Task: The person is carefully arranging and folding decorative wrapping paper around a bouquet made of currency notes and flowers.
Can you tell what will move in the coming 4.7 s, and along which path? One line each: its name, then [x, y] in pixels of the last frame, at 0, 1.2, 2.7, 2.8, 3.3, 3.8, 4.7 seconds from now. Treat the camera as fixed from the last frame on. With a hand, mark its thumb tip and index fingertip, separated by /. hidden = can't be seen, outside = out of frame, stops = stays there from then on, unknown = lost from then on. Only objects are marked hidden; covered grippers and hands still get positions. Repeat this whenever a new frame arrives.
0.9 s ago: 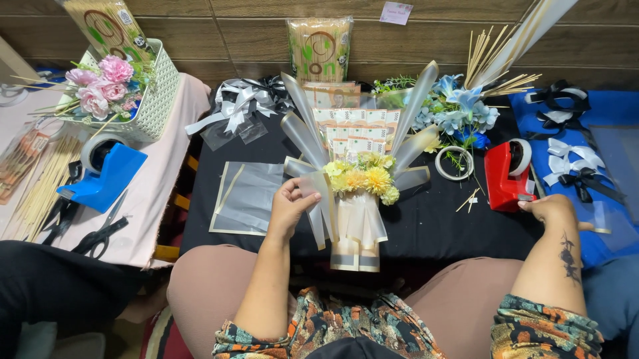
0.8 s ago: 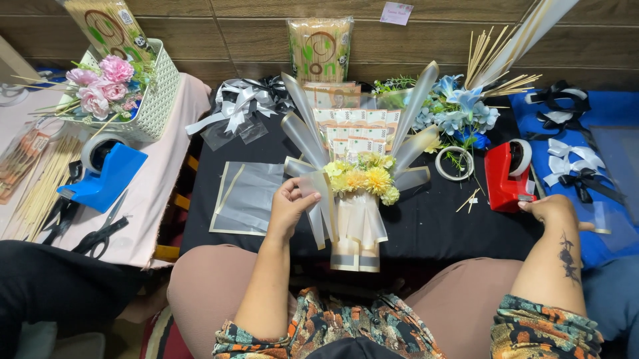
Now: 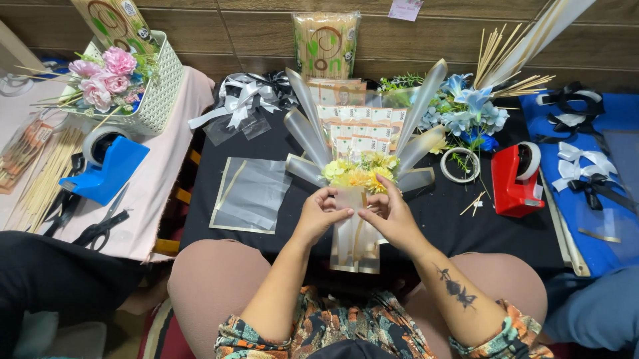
left hand: [350, 213]/[342, 194] [352, 217]/[343, 194] [358, 222]/[353, 191] [357, 222]/[352, 190] [356, 220]/[345, 184] [340, 203]/[327, 175] [345, 201]/[331, 184]
right hand: [361, 215]/[380, 176] [360, 221]/[351, 208] [364, 217]/[363, 186] [362, 217]/[367, 183] [363, 215]/[381, 169] [363, 206]/[381, 167] [376, 205]/[361, 187]

